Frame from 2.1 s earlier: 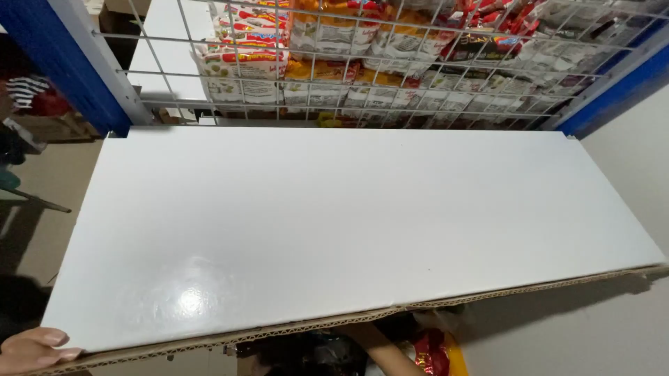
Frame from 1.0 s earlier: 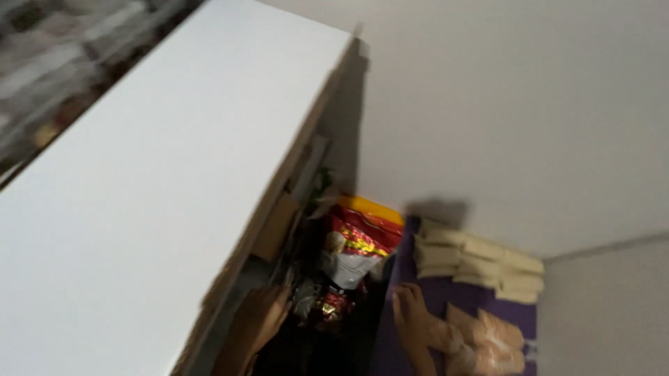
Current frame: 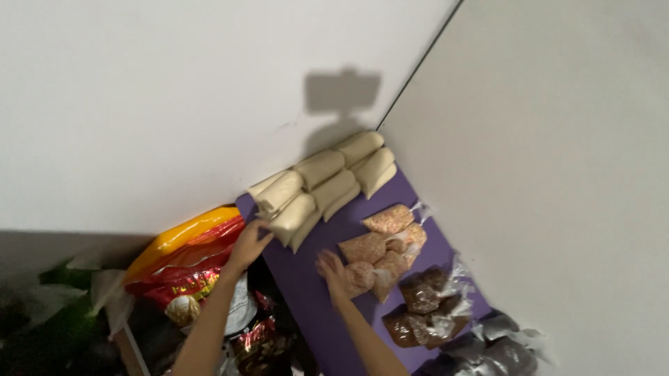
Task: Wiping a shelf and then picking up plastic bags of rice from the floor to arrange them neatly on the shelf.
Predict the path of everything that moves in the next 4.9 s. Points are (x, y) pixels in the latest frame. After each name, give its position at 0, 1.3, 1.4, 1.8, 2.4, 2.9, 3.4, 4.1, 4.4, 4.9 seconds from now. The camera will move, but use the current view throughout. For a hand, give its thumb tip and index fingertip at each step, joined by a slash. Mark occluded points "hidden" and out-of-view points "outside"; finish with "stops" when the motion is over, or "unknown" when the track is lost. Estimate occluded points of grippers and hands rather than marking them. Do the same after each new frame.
plastic bag of rice: (292, 214) (311, 235) (312, 240) (297, 235) outside hidden hidden hidden hidden hidden
left hand: (274, 232)/(269, 222) (313, 238)/(294, 225) (314, 246)/(296, 235) (300, 245)/(286, 232) outside unknown
right hand: (320, 260)/(323, 249) (310, 218)/(317, 216) (306, 228)/(315, 222) (290, 217)/(299, 210) outside unknown

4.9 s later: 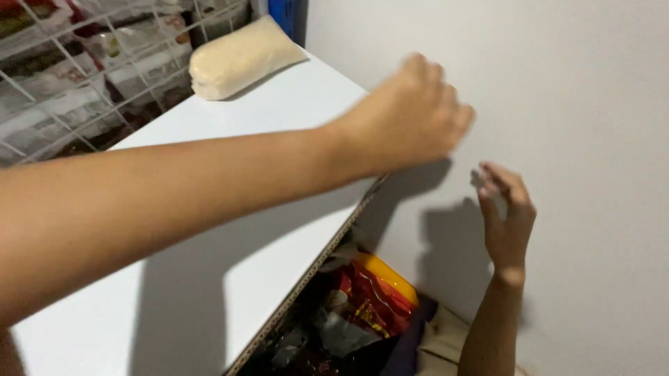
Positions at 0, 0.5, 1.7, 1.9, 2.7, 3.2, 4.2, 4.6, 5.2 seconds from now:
plastic bag of rice: (490, 375) (490, 375) outside outside (559, 359) (480, 173) (229, 82) (228, 87) (218, 95)
left hand: (445, 112)/(423, 113) (501, 344)/(490, 342) outside outside outside/(554, 354) (448, 216)/(598, 112) (212, 127)/(186, 80) (189, 100)/(172, 69) (200, 120)/(177, 57)
right hand: (482, 187)/(487, 167) outside outside outside (584, 362)/(558, 341) (443, 225)/(469, 165) (246, 104)/(236, 56) (257, 95)/(226, 50) (193, 58)/(175, 16)

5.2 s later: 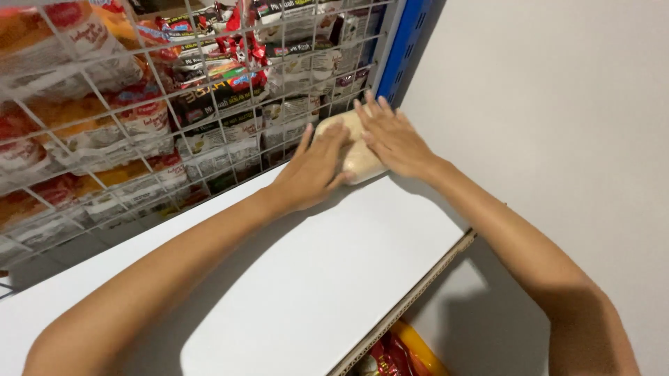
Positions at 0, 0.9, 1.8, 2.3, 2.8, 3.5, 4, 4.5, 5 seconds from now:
plastic bag of rice: (363, 158) (372, 167) (359, 162) (318, 121) stops
plastic bag of rice: outside outside outside outside outside outside outside outside (559, 373)
left hand: (358, 174)/(351, 131) (326, 162)/(318, 146) (347, 189)/(343, 139) (531, 205)/(525, 211) outside outside outside outside outside/(654, 354)
right hand: (362, 133)/(353, 104) (360, 120)/(366, 110) (359, 155)/(384, 131) (583, 288)/(567, 248) outside outside outside outside outside

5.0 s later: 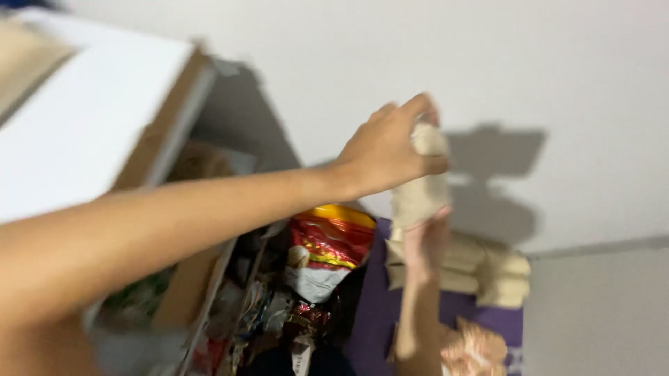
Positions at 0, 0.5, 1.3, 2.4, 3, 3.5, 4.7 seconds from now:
plastic bag of rice: (15, 42) (15, 42) (15, 42) (15, 42) outside outside outside
plastic bag of rice: (29, 71) (29, 71) (29, 71) (29, 71) outside outside outside
plastic bag of rice: (422, 178) (48, 67) (16, 130) (50, 116) (87, 114) (131, 48) (22, 29)
left hand: (455, 167)/(435, 128) (48, 163)/outside outside (16, 132)/outside (36, 100)/outside outside outside
right hand: (443, 194)/(440, 179) outside/(66, 3) outside outside (112, 144)/(58, 86) (108, 62)/(122, 6) outside

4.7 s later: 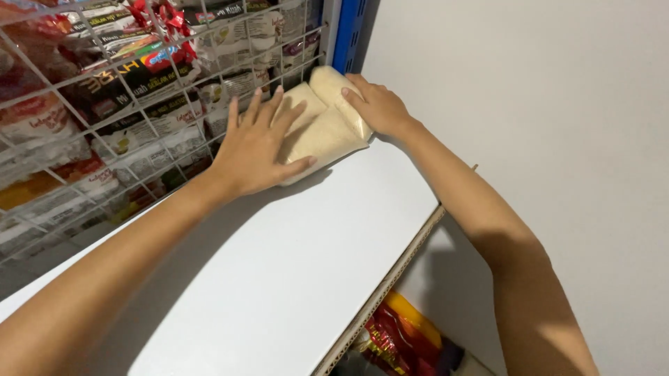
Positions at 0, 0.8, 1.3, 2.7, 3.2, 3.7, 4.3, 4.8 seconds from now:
plastic bag of rice: (287, 110) (282, 112) (284, 112) (253, 118) stops
plastic bag of rice: (319, 144) (314, 144) (312, 147) (296, 151) stops
left hand: (317, 164)/(307, 108) (303, 175)/(298, 125) (283, 193)/(279, 116) (350, 170)/(352, 119) (360, 138)/(378, 104) (590, 244)/(589, 226) outside outside
right hand: (345, 87)/(347, 78) (333, 100)/(322, 79) (319, 93)/(319, 74) (372, 91)/(356, 80) outside outside outside outside

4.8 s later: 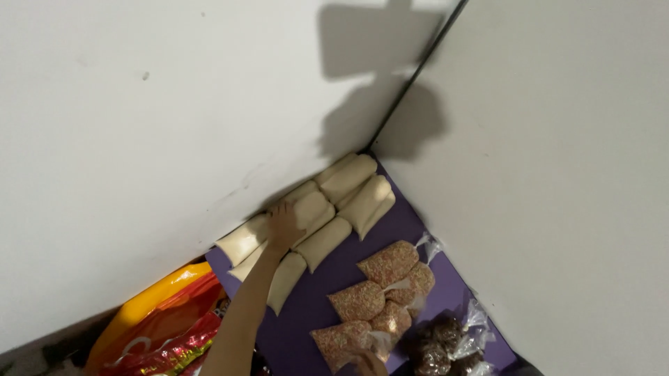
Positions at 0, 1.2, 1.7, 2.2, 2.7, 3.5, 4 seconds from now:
right hand: (353, 350)/(351, 346) outside unknown

